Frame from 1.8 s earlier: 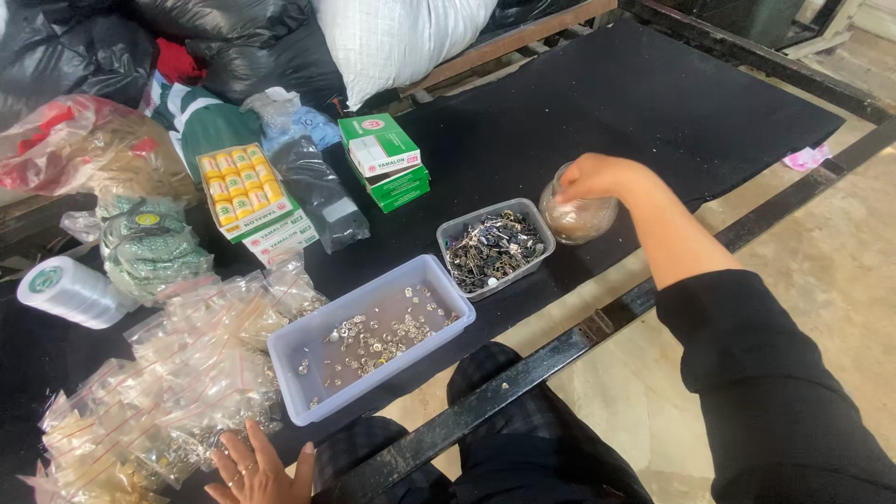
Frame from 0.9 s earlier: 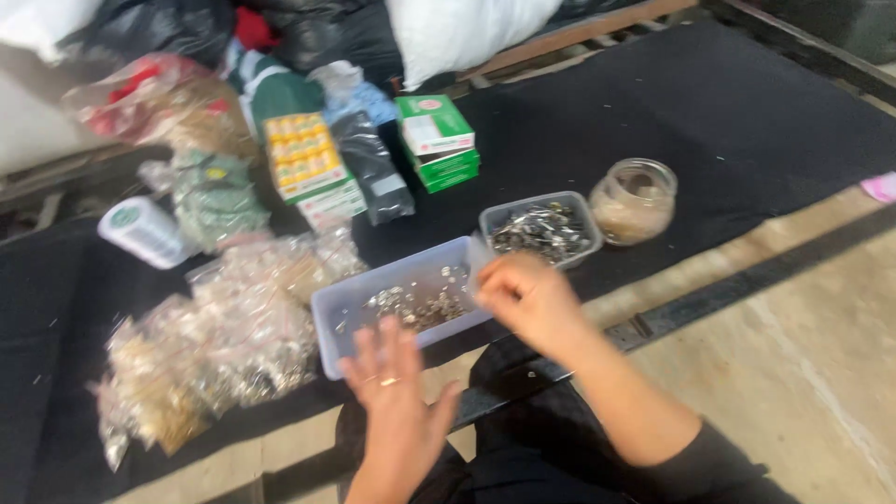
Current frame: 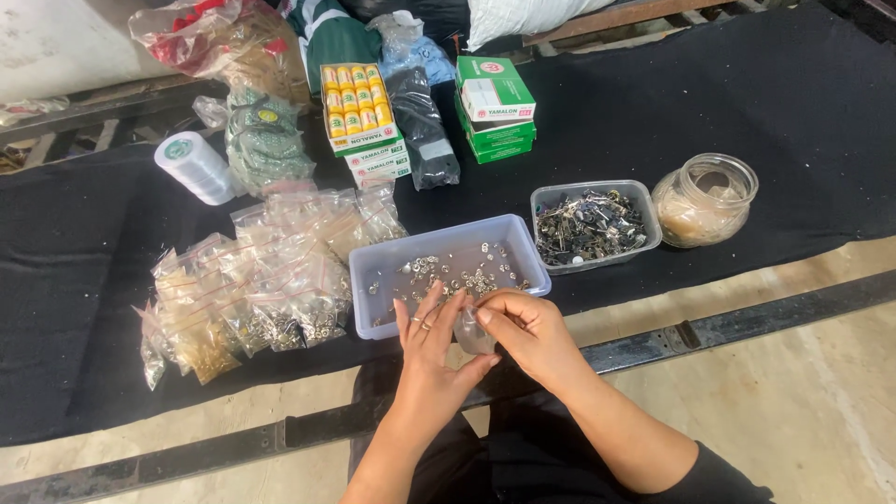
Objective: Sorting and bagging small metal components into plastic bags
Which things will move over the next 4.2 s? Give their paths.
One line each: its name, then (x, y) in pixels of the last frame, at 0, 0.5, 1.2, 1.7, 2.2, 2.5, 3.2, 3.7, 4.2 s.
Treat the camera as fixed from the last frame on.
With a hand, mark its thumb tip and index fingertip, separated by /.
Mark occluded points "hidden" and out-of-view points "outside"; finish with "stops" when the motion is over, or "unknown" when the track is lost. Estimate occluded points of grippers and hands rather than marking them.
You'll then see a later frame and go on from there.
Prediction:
small clear zip bag: (473, 330) (463, 327) (469, 357) (466, 367) (464, 361) (470, 355) (388, 355) (351, 380) (354, 381)
left hand: (496, 358)/(464, 294) (474, 346)/(454, 300) (464, 360)/(470, 327) (467, 367)/(469, 341) (457, 360)/(459, 333) (474, 368)/(465, 340) (404, 366)/(391, 329) (341, 378)/(337, 347) (351, 380)/(346, 348)
right hand: (481, 313)/(475, 324) (498, 318)/(481, 316) (471, 397)/(476, 377) (466, 390)/(481, 394) (474, 372)/(480, 393) (473, 357)/(483, 392) (486, 285)/(471, 278) (422, 282)/(399, 287) (461, 275)/(452, 275)

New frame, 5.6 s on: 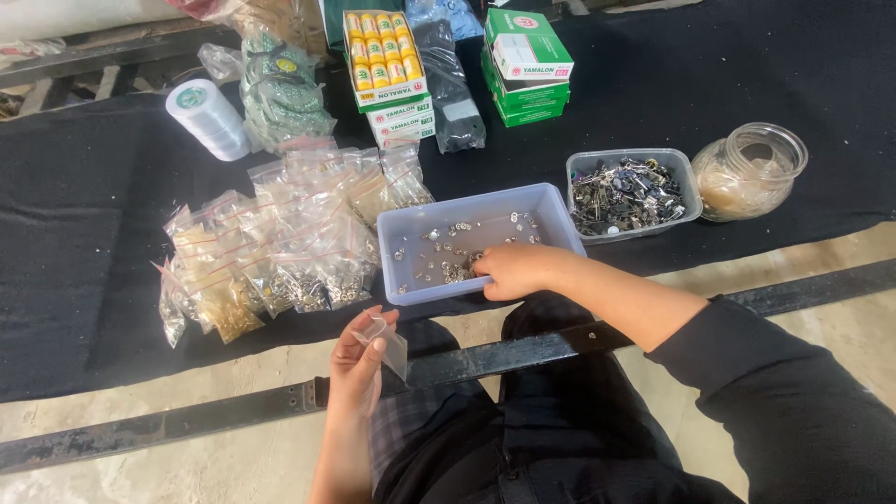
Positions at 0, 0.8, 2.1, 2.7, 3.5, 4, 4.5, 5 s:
small clear zip bag: (386, 346) (377, 328) (429, 223) (439, 229) stops
handful of small silver metal fasteners: hidden (473, 266) (486, 225) (481, 202) (453, 199) (451, 198) (450, 201) hidden
left hand: (381, 341)/(376, 313) (367, 326)/(362, 296) (447, 227)/(429, 203) (459, 239)/(438, 206) (460, 247)/(441, 223) stops
right hand: (489, 288)/(493, 285) (468, 291)/(496, 283) (474, 199)/(475, 206) (481, 206)/(472, 189) (458, 216)/(440, 210) (458, 216)/(440, 213) (453, 214)/(435, 213) (449, 212)/(432, 212)

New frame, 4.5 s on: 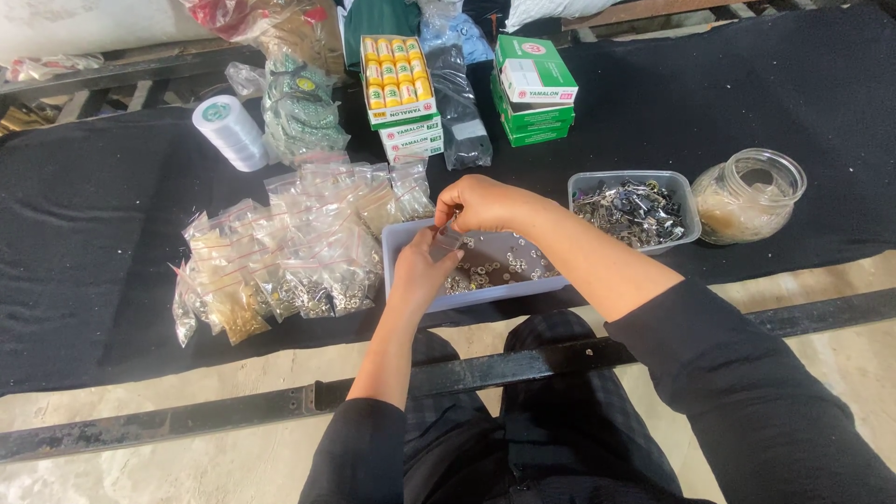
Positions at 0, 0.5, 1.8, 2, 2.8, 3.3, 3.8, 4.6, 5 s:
pinch of small silver metal fasteners: hidden hidden hidden hidden (497, 272) (506, 254) (465, 230) hidden hidden
left hand: (465, 258)/(445, 237) (464, 259)/(446, 236) (458, 252)/(444, 228) (450, 244)/(434, 221) (453, 248)/(436, 223) (454, 252)/(440, 227) (470, 261)/(452, 235) (468, 260)/(454, 245) (436, 233)/(429, 215)
right hand: (457, 228)/(440, 227) (454, 226)/(438, 226) (486, 270)/(480, 255) (466, 281)/(456, 269) (507, 290)/(493, 276) (509, 263)/(498, 259) (468, 236)/(458, 227) (458, 231)/(449, 233) (495, 261)/(486, 250)

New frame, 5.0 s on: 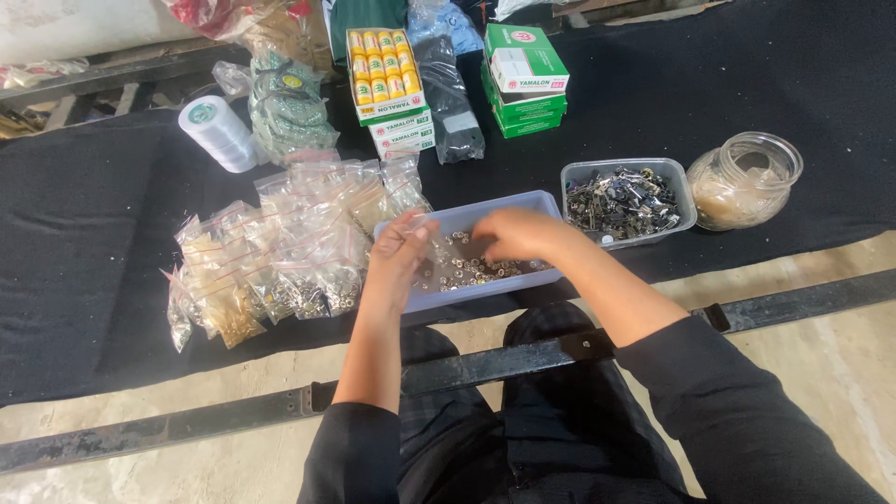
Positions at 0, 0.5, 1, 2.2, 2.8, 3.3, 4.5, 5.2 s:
small clear zip bag: (427, 245) (416, 242) (450, 244) (444, 255) (470, 261) (481, 184) (413, 197) (413, 197)
pinch of small silver metal fasteners: hidden (477, 263) (479, 216) hidden hidden hidden hidden hidden
left hand: (426, 231)/(419, 213) (418, 228)/(409, 217) (467, 258)/(451, 224) (428, 239)/(417, 208) (461, 255)/(482, 250) (380, 333)/(337, 300) (383, 341)/(340, 305) (384, 342)/(339, 305)
right hand: (487, 256)/(478, 246) (492, 274)/(487, 274) (482, 225)/(480, 222) (466, 249)/(456, 235) (476, 270)/(481, 267) (498, 186)/(492, 190) (563, 192)/(560, 187) (715, 180)/(736, 195)

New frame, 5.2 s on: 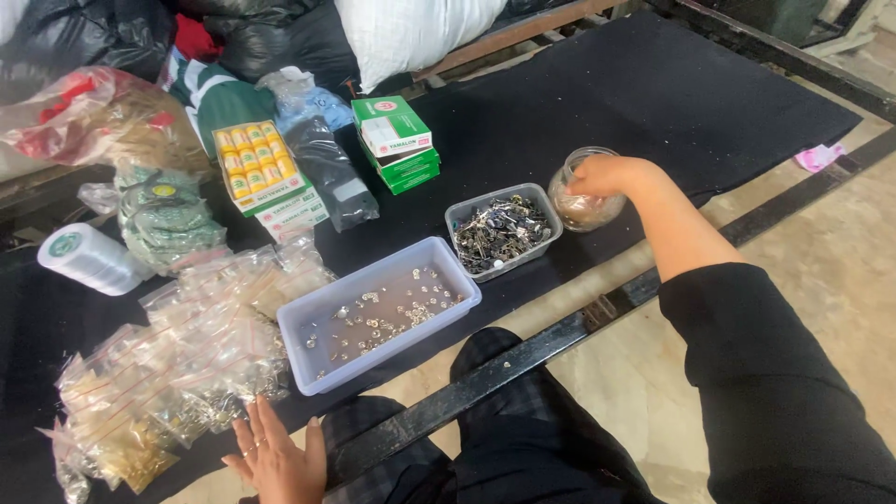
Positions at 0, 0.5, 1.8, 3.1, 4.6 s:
small clear zip bag: hidden (593, 148) (396, 393) (432, 431) (397, 447)
left hand: (315, 422)/(256, 399) (311, 426)/(256, 405) (377, 379)/(396, 356) (444, 431)/(438, 397) (406, 461)/(420, 414)
right hand: (567, 189)/(588, 198) (605, 144)/(593, 131) (430, 371)/(418, 351) (434, 431)/(432, 438) (411, 381)/(404, 387)

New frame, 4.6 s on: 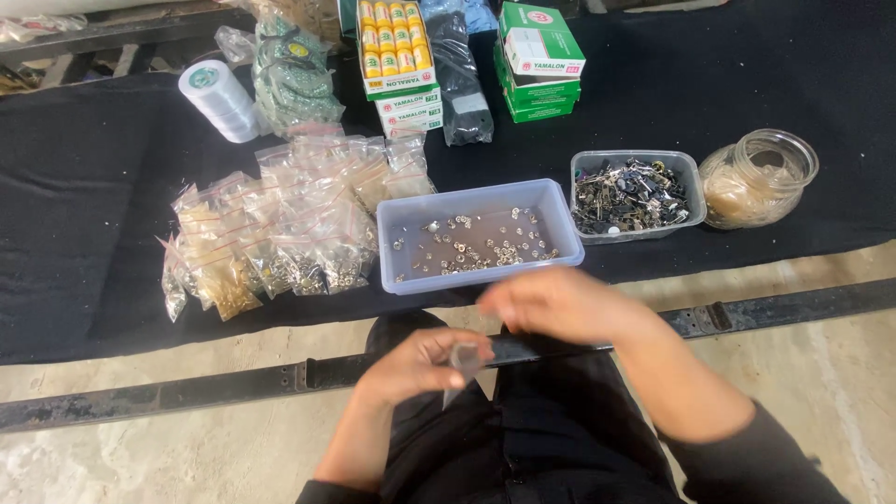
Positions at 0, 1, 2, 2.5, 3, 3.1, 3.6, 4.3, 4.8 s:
small clear zip bag: (462, 370) (435, 360) (448, 351) (450, 350) (446, 350) (442, 349) (424, 227) (441, 226) (444, 227)
handful of small silver metal fasteners: hidden hidden hidden (455, 263) (460, 255) (461, 249) (487, 221) (495, 222) (468, 198)
left hand: (470, 386)/(490, 348) (424, 363)/(454, 332) (437, 335)/(455, 311) (437, 334)/(454, 308) (430, 332)/(451, 306) (422, 331)/(448, 304) (439, 220)/(420, 189) (464, 239)/(444, 200) (469, 241)/(448, 214)
right hand: (504, 315)/(490, 318) (514, 244)/(502, 239) (436, 264)/(456, 280) (452, 294)/(469, 283) (453, 259)/(478, 265) (450, 250)/(472, 257) (484, 192)/(478, 201) (497, 221)/(486, 204) (466, 206)/(453, 199)

